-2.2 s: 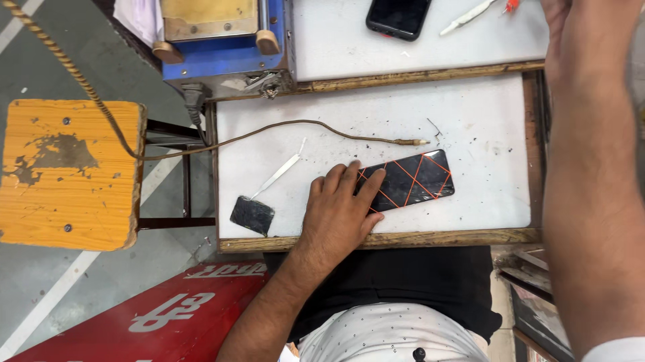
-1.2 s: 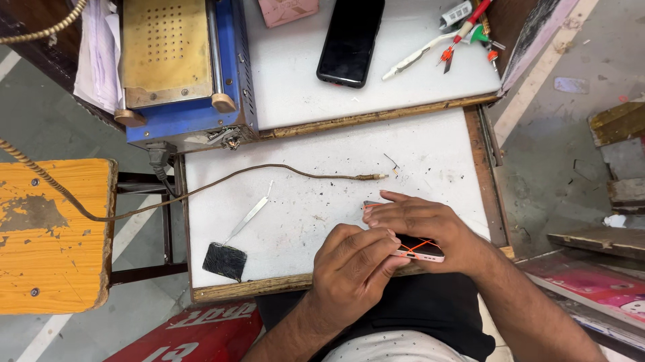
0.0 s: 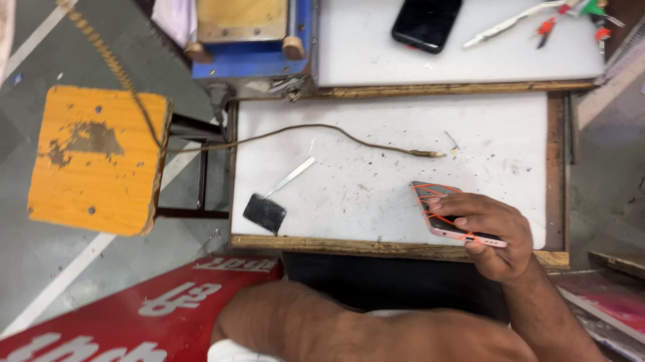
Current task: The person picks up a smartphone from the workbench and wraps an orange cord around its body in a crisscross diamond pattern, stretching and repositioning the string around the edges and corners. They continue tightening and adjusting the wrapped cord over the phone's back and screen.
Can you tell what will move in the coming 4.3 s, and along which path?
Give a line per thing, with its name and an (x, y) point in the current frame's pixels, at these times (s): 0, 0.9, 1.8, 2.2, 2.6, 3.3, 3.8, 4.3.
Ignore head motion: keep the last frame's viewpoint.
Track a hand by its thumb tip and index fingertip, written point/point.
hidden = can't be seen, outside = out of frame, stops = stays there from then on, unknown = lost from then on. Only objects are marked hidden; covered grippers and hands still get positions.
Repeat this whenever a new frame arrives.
pink-edged smartphone wrapped in orange cord: (450, 213) (452, 214) (452, 203) (453, 202) (458, 197) stops
left hand: (495, 360)/outside (266, 88)/(256, 89) (314, 34)/(312, 16) outside outside outside outside outside
right hand: (467, 242)/(460, 222) (465, 236)/(457, 222) (458, 220)/(448, 204) (451, 218)/(443, 203) (459, 221)/(449, 205) (466, 219)/(452, 203) (461, 218)/(452, 204) (461, 217)/(450, 205)

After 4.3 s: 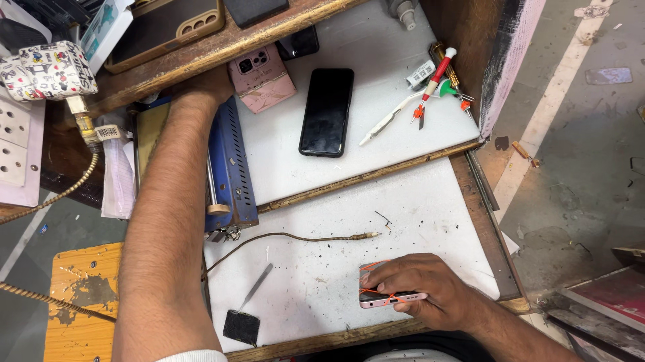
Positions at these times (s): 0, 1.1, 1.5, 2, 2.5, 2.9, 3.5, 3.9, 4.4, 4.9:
pink-edged smartphone wrapped in orange cord: (387, 285) (385, 284) (383, 301) (370, 328) (364, 327) (360, 324) (356, 323) (355, 322) (354, 316) (358, 316)
left hand: (233, 67)/(220, 47) (268, 162)/(263, 164) (356, 351)/(344, 349) outside outside (357, 352)/(345, 351) (347, 343)/(338, 342) (356, 345)/(345, 349) (354, 341)/(347, 343) (356, 346)/(349, 346)
right hand: (394, 306)/(384, 294) (391, 304)/(381, 285) (385, 333)/(382, 306) (369, 352)/(367, 332) (362, 335)/(360, 324) (356, 334)/(357, 318) (356, 335)/(357, 314) (354, 330)/(355, 311) (358, 313)/(354, 304) (362, 316)/(359, 305)

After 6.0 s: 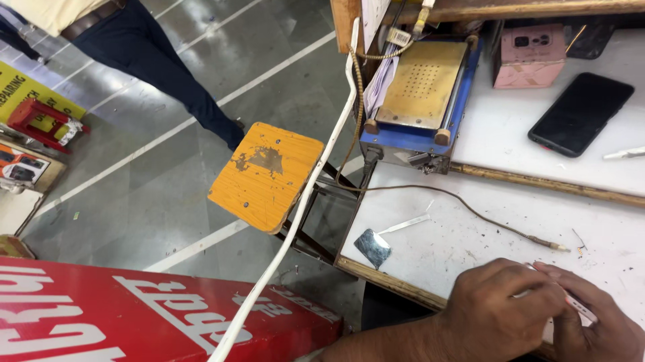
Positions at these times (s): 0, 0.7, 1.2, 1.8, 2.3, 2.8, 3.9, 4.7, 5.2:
pink-edged smartphone wrapped in orange cord: (562, 294) (569, 309) (570, 310) (569, 309) (563, 308) (562, 307) (565, 309) (563, 307) (561, 305)
left hand: (552, 299)/(553, 298) (569, 330)/(574, 325) (556, 315)/(547, 306) (574, 330)/(568, 314) (566, 329)/(560, 314) (563, 327)/(551, 314) (553, 317)/(549, 311) (554, 327)/(560, 312) (561, 329)/(564, 324)
right hand: (553, 289)/(557, 275) (554, 319)/(563, 305) (562, 331)/(566, 311) (556, 330)/(566, 310) (547, 321)/(559, 306) (548, 322)/(560, 307) (553, 326)/(560, 307) (547, 321)/(557, 306) (549, 319)/(559, 306)

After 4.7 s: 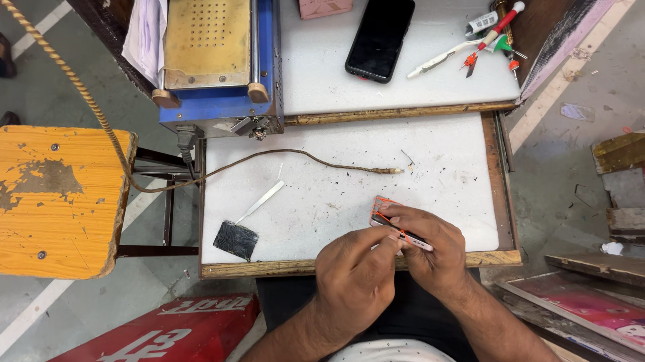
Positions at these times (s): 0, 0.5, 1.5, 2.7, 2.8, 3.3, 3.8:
left hand: (396, 245)/(396, 234) (401, 245)/(401, 243) (396, 250)/(396, 245) (386, 236)/(383, 232) (388, 237)/(384, 232) (399, 247)/(395, 242) (392, 248)/(381, 244)

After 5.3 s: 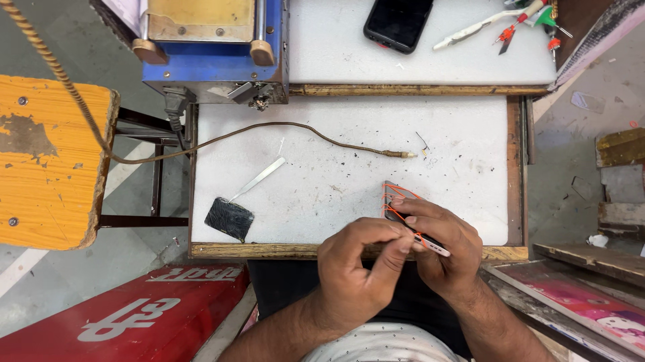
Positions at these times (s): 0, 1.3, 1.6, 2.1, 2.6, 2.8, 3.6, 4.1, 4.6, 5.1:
pink-edged smartphone wrapped in orange cord: (412, 216) (408, 217) (410, 217) (409, 217) (408, 218) (409, 217) (407, 215) (403, 215) (406, 220) (420, 285)
left hand: (408, 240)/(399, 234) (416, 254)/(413, 249) (414, 246)/(407, 236) (412, 241)/(405, 231) (413, 244)/(410, 240) (402, 237)/(396, 228) (415, 248)/(415, 243) (410, 253)/(409, 245) (412, 254)/(404, 249) (409, 306)/(396, 296)
right hand: (406, 231)/(413, 217) (402, 228)/(411, 218) (406, 234)/(412, 215) (408, 233)/(414, 215) (408, 234)/(416, 215) (411, 236)/(416, 214) (410, 226)/(416, 214) (403, 225)/(409, 214) (407, 235)/(413, 222) (478, 354)/(460, 340)

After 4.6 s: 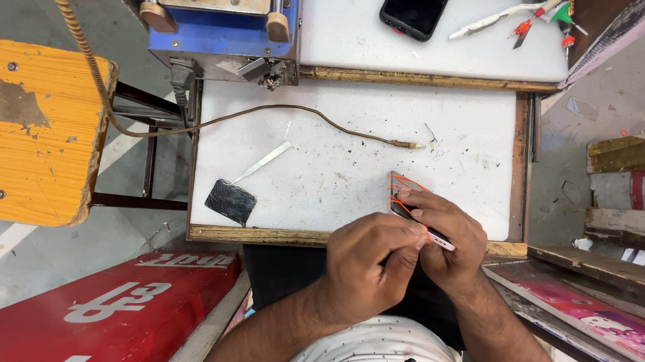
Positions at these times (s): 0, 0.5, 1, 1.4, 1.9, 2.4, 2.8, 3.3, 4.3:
pink-edged smartphone wrapped in orange cord: (415, 209) (427, 274) (437, 225) (424, 211) (425, 210) (404, 208) stops
left hand: (422, 242)/(415, 237) (418, 293)/(406, 282) (424, 277)/(411, 268) (452, 254)/(444, 250) (435, 243)/(427, 240) (406, 234)/(407, 239) (396, 224)/(399, 220) (402, 230)/(405, 235) (411, 228)/(413, 234)
right hand: (414, 225)/(420, 212) (483, 342)/(465, 329) (450, 268)/(446, 242) (427, 232)/(432, 217) (427, 230)/(424, 210) (393, 218)/(398, 205) (389, 227)/(396, 206) (394, 215)/(399, 206) (401, 215)/(405, 203)

